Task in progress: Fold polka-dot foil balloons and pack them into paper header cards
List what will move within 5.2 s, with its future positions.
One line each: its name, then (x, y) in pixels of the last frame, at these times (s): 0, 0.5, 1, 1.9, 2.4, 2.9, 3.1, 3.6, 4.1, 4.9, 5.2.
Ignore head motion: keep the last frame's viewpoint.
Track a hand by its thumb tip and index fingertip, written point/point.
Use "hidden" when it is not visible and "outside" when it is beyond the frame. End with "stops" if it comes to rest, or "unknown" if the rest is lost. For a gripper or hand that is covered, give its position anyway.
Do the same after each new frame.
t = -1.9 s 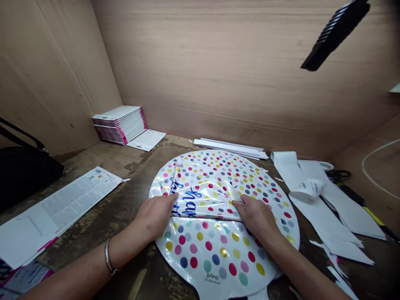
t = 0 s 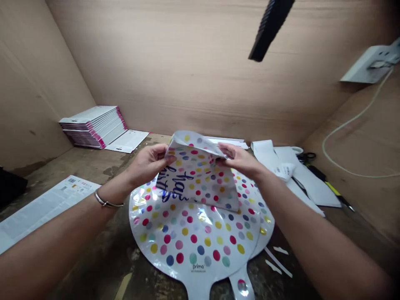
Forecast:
folded polka-dot foil balloon: (197, 172) (198, 227) (196, 202) (199, 211) (196, 208) (192, 203) (192, 205) (199, 209) (204, 213) (193, 227) (191, 204)
left hand: (178, 157)/(179, 154) (162, 231)/(174, 231) (166, 205)/(163, 211) (154, 221)/(159, 221) (159, 221)/(159, 221) (163, 202)/(165, 200) (168, 200)/(170, 198) (194, 216)/(196, 194) (193, 221)/(197, 194) (173, 231)/(181, 232) (175, 217)/(172, 221)
right hand: (216, 163)/(214, 149) (233, 244)/(217, 232) (226, 213)/(227, 219) (246, 243)/(232, 217) (229, 226)/(222, 228) (222, 207)/(225, 214) (221, 208)/(225, 214) (209, 220)/(209, 202) (203, 198)/(204, 196) (210, 239)/(197, 227) (209, 215)/(211, 227)

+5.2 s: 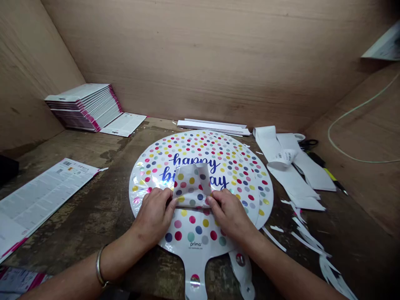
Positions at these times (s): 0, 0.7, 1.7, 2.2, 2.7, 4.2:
folded polka-dot foil balloon: (191, 187) (190, 188) (190, 217) (220, 202) (245, 190) (228, 206)
white paper header card: (42, 198) (42, 198) (42, 198) (32, 204) (134, 196) (183, 201)
left hand: (175, 199)/(172, 202) (187, 212)/(192, 189) (171, 186)/(171, 196) (43, 191)/(17, 179) (105, 178)/(111, 171) (188, 231)/(197, 179)
right hand: (209, 197)/(211, 208) (200, 212)/(193, 183) (189, 208)/(186, 191) unknown

